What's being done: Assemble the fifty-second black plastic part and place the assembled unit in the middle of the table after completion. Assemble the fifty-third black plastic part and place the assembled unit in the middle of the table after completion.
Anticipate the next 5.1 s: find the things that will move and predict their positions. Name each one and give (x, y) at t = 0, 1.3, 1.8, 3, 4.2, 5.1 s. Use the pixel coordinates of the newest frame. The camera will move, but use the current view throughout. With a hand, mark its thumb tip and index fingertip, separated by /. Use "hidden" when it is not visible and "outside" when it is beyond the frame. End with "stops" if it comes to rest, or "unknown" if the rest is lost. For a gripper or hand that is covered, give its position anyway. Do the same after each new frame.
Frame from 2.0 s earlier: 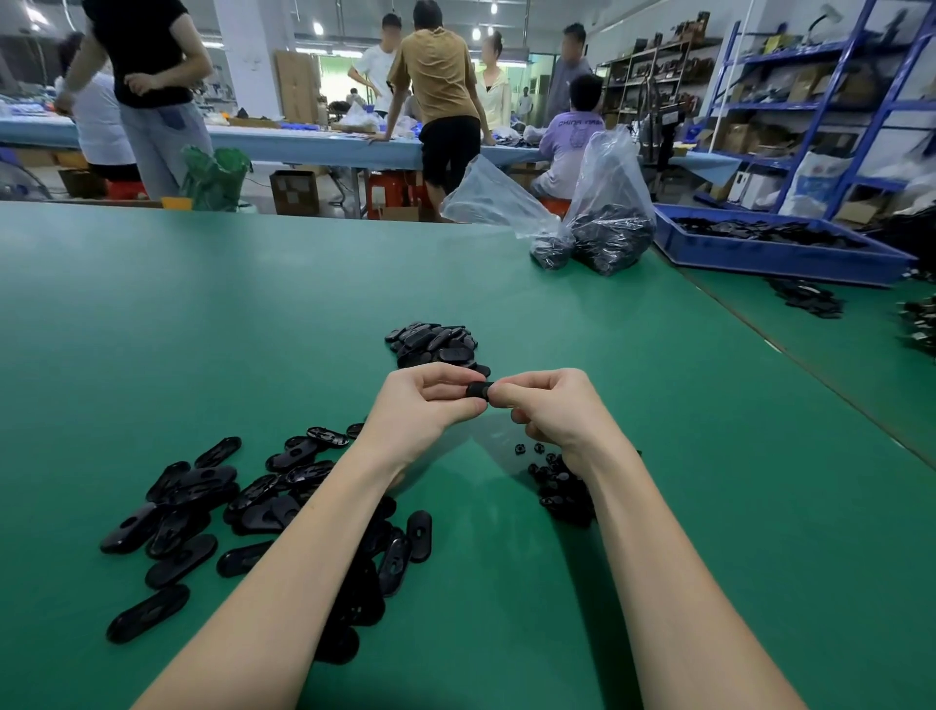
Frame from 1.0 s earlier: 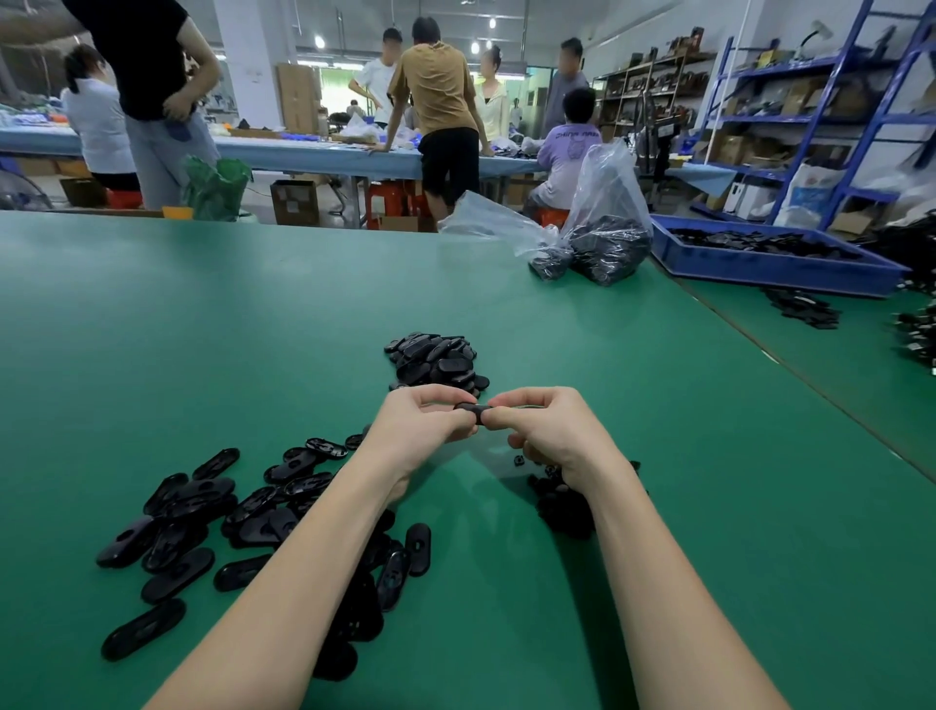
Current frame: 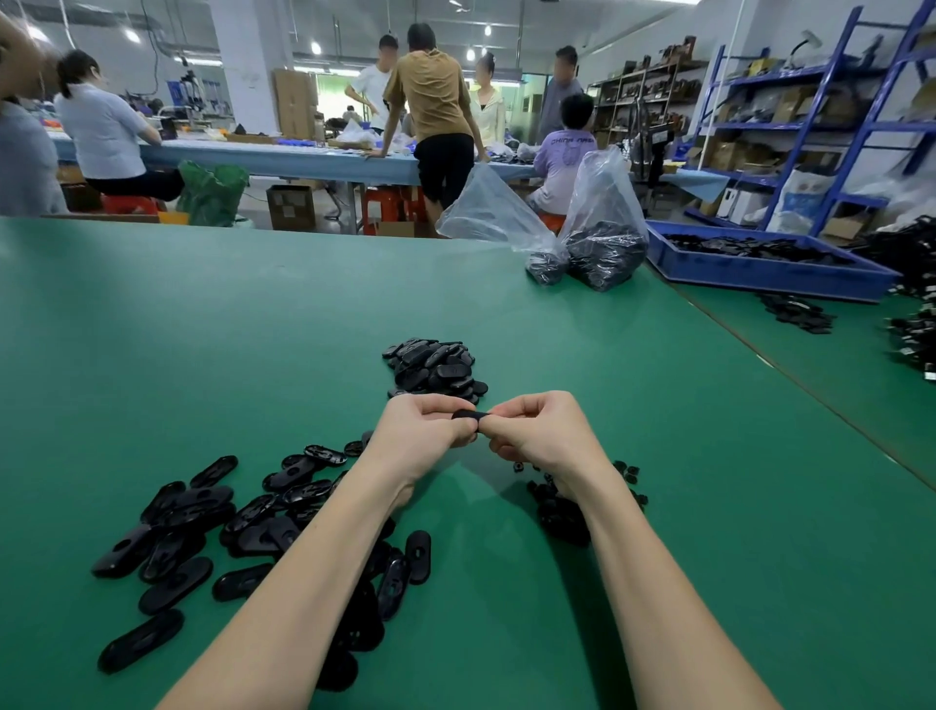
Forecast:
black oval plastic part: hidden (369, 445) hidden (465, 423) (467, 417) (467, 415)
small black plastic insert: hidden hidden hidden (499, 431) (474, 415) hidden
left hand: (472, 429)/(473, 413) (394, 388)/(378, 381) (380, 443)/(377, 432) (454, 423)/(461, 407) (460, 413)/(463, 403) (464, 426)/(468, 407)
right hand: (480, 426)/(488, 424) (465, 432)/(464, 437) (455, 441)/(456, 446) (502, 438)/(501, 433) (476, 419)/(478, 416) (472, 412)/(488, 411)

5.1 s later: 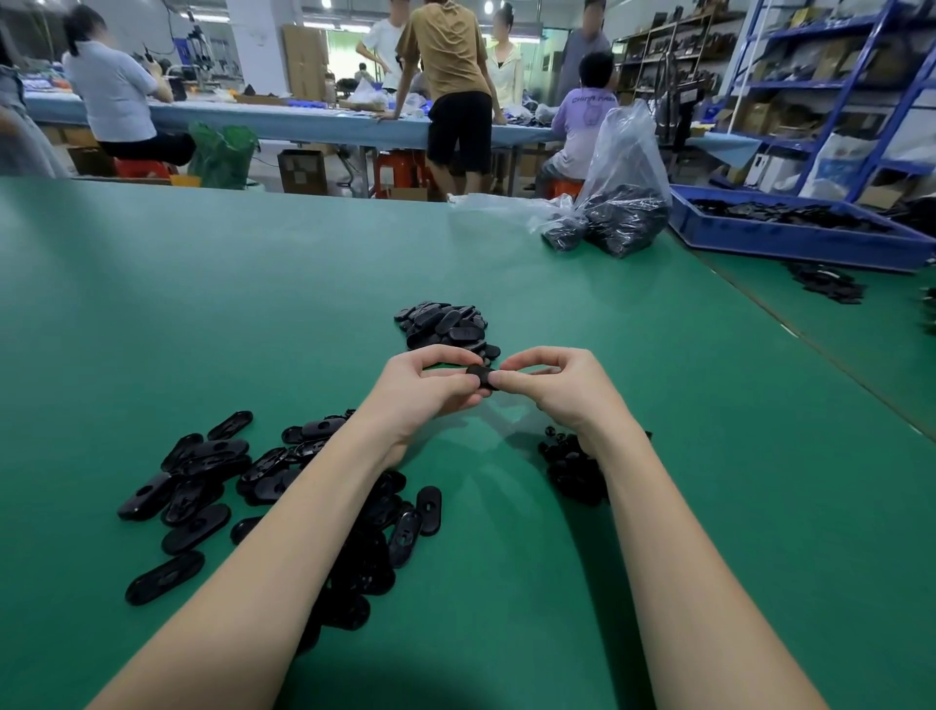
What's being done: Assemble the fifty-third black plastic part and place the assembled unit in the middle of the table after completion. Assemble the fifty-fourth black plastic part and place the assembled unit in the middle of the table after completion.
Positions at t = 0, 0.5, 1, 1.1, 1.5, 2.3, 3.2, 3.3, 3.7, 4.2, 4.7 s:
black oval plastic part: (480, 376) (475, 382) (472, 380) (471, 372) (459, 307) hidden hidden hidden hidden hidden hidden
black oval plastic part: hidden hidden hidden hidden (398, 401) (398, 401) hidden hidden hidden (474, 371) (481, 375)
pile of black oval plastic parts: (275, 483) (275, 483) (275, 483) (275, 483) (275, 483) (269, 495) (276, 463) stops
left hand: (476, 386)/(480, 367) (480, 395)/(474, 376) (477, 393)/(471, 377) (475, 390)/(472, 366) (462, 312)/(452, 304) (437, 521)/(425, 460) (400, 393)/(408, 381) (385, 394)/(403, 381) (444, 363)/(463, 356) (457, 387)/(465, 365) (469, 383)/(480, 367)
right hand: (485, 373)/(501, 372) (488, 387)/(494, 388) (485, 388)/(492, 387) (487, 376)/(495, 376) (498, 366)/(500, 365) (478, 382)/(476, 386) (530, 381)/(523, 388) (544, 395)/(539, 398) (541, 434)/(552, 421) (509, 380)/(505, 375) (491, 375)/(493, 376)

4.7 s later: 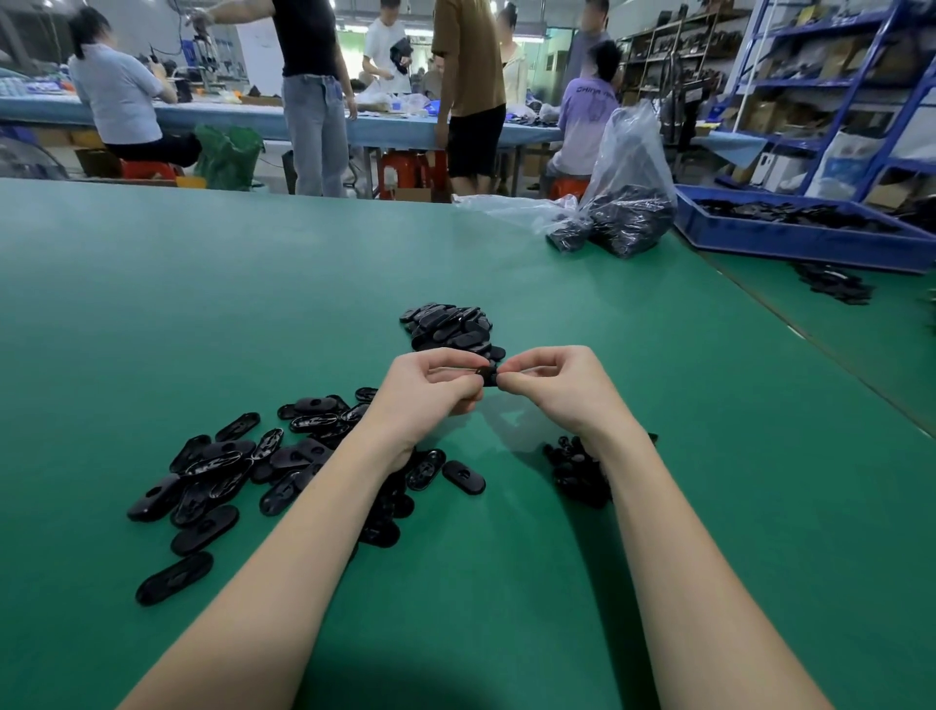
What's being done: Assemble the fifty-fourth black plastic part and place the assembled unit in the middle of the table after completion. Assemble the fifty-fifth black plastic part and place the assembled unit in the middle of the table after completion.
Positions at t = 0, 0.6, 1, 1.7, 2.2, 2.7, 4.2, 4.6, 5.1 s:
black oval plastic part: (487, 376) (490, 376) (477, 375) (476, 381) (476, 382) (462, 303) hidden hidden hidden
black oval plastic part: (464, 477) (464, 477) (464, 477) (464, 477) (464, 477) (464, 477) (477, 477) (493, 410) (487, 378)
left hand: (474, 384)/(486, 368) (474, 384)/(486, 371) (475, 389)/(479, 374) (477, 396)/(477, 383) (471, 395)/(479, 377) (458, 305)/(453, 295) (470, 387)/(473, 392) (474, 387)/(478, 389) (473, 385)/(480, 378)
right hand: (497, 376)/(499, 377) (494, 376)/(506, 372) (481, 383)/(497, 382) (485, 390)/(495, 390) (490, 381)/(497, 378) (494, 382)/(496, 382) (452, 475)/(468, 458) (488, 399)/(487, 393) (534, 379)/(530, 384)

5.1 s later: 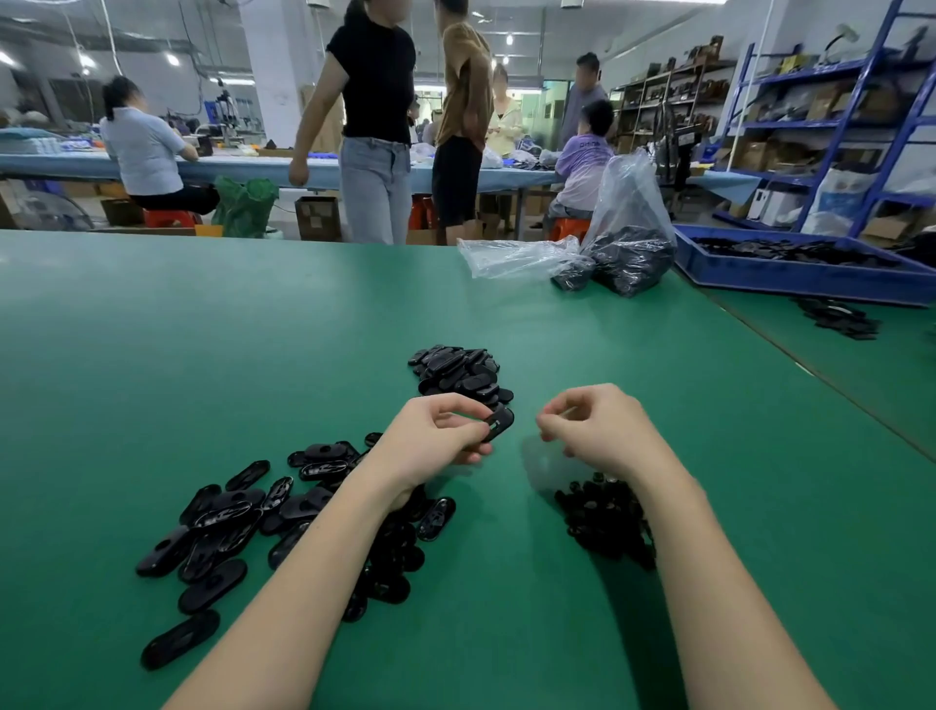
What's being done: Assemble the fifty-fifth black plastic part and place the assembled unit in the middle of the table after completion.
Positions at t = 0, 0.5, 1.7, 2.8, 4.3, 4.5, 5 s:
black oval plastic part: (497, 423) (491, 421) (489, 416) (492, 413) (492, 417) (478, 403) (468, 355)
left hand: (483, 430)/(490, 423) (474, 436)/(484, 419) (480, 420)/(488, 401) (493, 429)/(489, 406) (485, 430)/(493, 410) (472, 418)/(476, 398) (459, 351)/(457, 346)
right hand: (544, 424)/(540, 429) (553, 493)/(557, 483) (517, 415)/(521, 411) (500, 416)/(511, 411) (502, 416)/(511, 414) (509, 415)/(517, 418) (501, 433)/(502, 438)

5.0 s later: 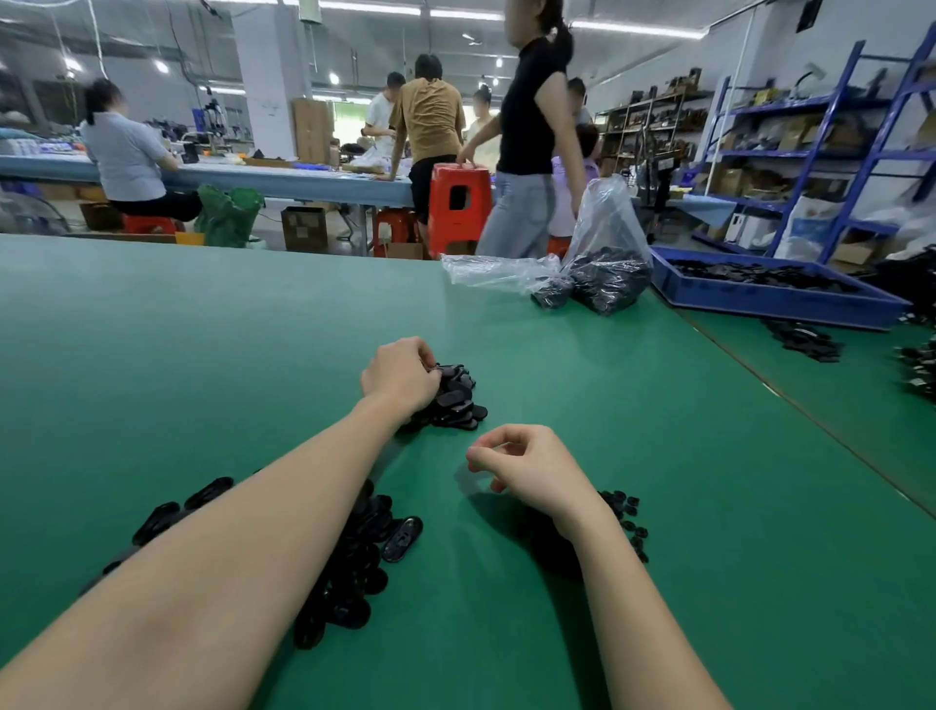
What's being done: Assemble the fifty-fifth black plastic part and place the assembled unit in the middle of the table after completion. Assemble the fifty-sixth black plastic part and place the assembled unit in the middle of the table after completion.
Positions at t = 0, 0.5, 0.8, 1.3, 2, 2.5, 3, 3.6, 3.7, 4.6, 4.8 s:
black oval plastic part: (401, 539) (401, 539) (414, 540) (469, 454) (457, 438) (464, 439) (475, 441) (469, 438) (466, 438) stops
left hand: (434, 368)/(432, 363) (437, 420)/(438, 425) (442, 436)/(443, 440) (471, 448)/(476, 445) (455, 446)/(457, 421) (460, 445)/(453, 424) (463, 440)/(470, 426) (467, 451)/(471, 430) (464, 450)/(468, 431) (462, 454)/(458, 436) (464, 454)/(456, 439)
right hand: (471, 452)/(473, 457) (411, 531)/(419, 506) (430, 523)/(427, 515) (490, 446)/(476, 442) (525, 513)/(522, 501) (484, 441)/(489, 441) (496, 439)/(489, 439) (476, 440)/(484, 436) (473, 437)/(485, 433) (471, 446)/(485, 449) (468, 450)/(483, 453)

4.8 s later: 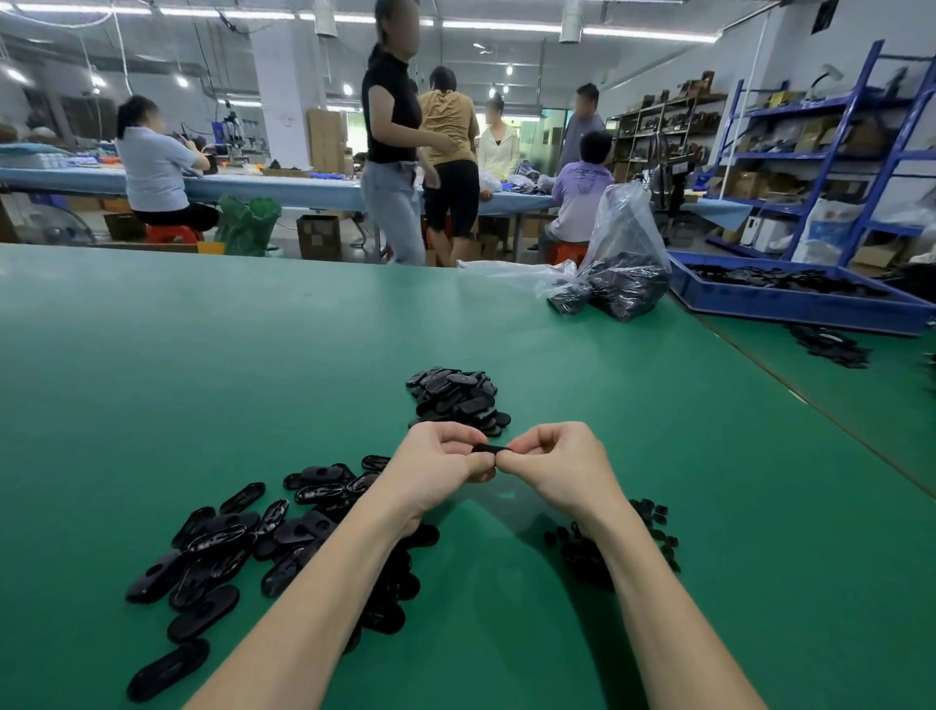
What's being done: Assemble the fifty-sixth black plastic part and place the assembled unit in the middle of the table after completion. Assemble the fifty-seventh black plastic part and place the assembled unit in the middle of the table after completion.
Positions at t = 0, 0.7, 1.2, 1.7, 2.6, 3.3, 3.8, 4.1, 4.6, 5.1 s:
black oval plastic part: (490, 449) (464, 357) hidden hidden hidden hidden hidden hidden hidden hidden
black oval plastic part: (421, 536) (421, 536) (421, 536) (422, 535) (499, 442) stops
left hand: (491, 461)/(483, 446) (462, 359)/(458, 351) (450, 367)/(447, 368) (450, 423)/(458, 429) (487, 448)/(494, 439) (491, 445)/(495, 428) (492, 445)/(498, 428) (496, 451)/(502, 432) (497, 454)/(505, 434) (494, 442)/(507, 438)
right hand: (495, 457)/(511, 460) (502, 455)/(503, 457) (497, 463)/(495, 466) (401, 524)/(427, 514) (540, 515)/(544, 504) (516, 435)/(519, 439) (524, 439)/(520, 435) (511, 440)/(517, 441) (513, 443)/(519, 442) (502, 445)/(525, 446)

